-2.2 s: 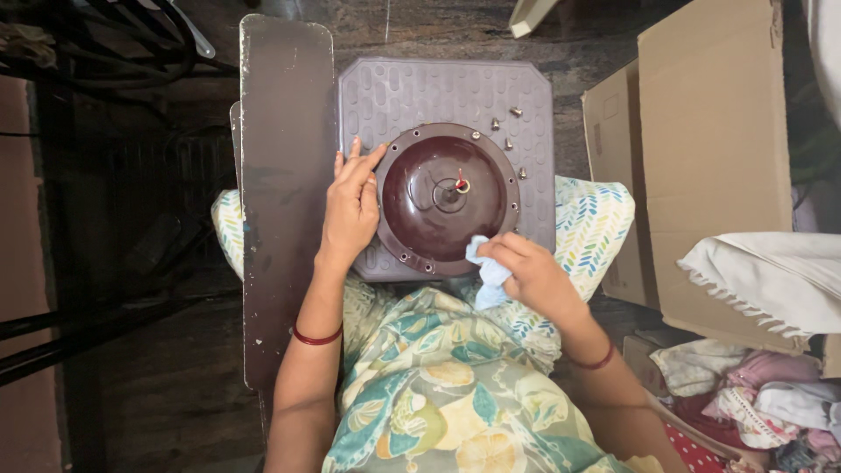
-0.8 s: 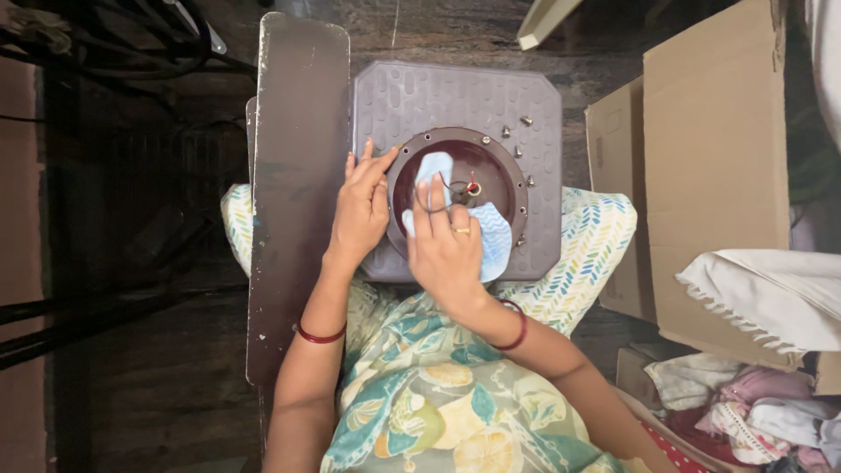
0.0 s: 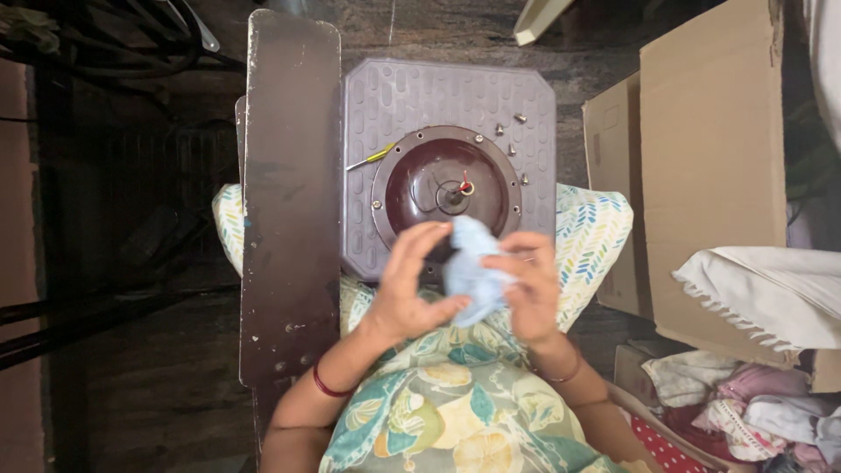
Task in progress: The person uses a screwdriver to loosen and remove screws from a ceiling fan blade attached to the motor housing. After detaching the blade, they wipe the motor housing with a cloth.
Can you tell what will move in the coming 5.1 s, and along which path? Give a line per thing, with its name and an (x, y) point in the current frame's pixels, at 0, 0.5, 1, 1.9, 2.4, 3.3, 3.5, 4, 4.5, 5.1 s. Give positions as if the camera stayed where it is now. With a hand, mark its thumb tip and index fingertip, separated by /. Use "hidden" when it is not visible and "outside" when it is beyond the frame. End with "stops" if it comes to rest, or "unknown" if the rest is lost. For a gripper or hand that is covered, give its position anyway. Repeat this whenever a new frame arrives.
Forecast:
light blue cloth: (474, 272) (340, 170) (302, 175) (416, 200) stops
yellow-handled screwdriver: (381, 155) (382, 154) (340, 130) (507, 230) (502, 224) (489, 240) (490, 241) (484, 230) (480, 234) (509, 231)
left hand: (459, 286)/(437, 234) (355, 172)/(351, 147) (300, 189)/(302, 160) (446, 238)/(434, 182) (448, 242)/(446, 181) stops
right hand: (505, 281)/(488, 258) (511, 254)/(515, 255) (500, 267)/(508, 265) (522, 243)/(516, 221) (514, 242)/(497, 217) (492, 258)/(488, 229) (488, 259)/(485, 233) (492, 246)/(492, 223) (487, 252)/(491, 230) (521, 246)/(521, 226)

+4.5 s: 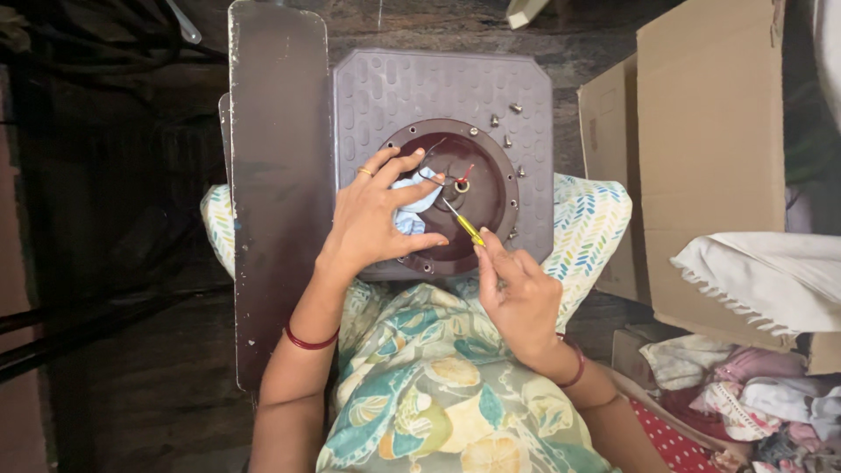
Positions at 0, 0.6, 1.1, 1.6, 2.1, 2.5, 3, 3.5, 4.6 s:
yellow-handled screwdriver: (474, 235) (504, 231) (506, 210) (485, 181) (490, 171) (484, 193) (471, 217) (473, 232) (465, 218)
left hand: (442, 242)/(440, 181) (441, 241)/(437, 179) (441, 242)/(441, 181) (440, 242)/(440, 184) (444, 240)/(440, 186) (443, 240)/(441, 187) (446, 229)/(438, 183) stops
right hand: (481, 253)/(485, 230) (516, 245)/(516, 226) (524, 227)/(495, 208) (506, 187)/(490, 176) (509, 177)/(492, 163) (508, 209)/(485, 193) (491, 236)/(480, 205) (474, 249)/(475, 241) (459, 225)/(461, 217)

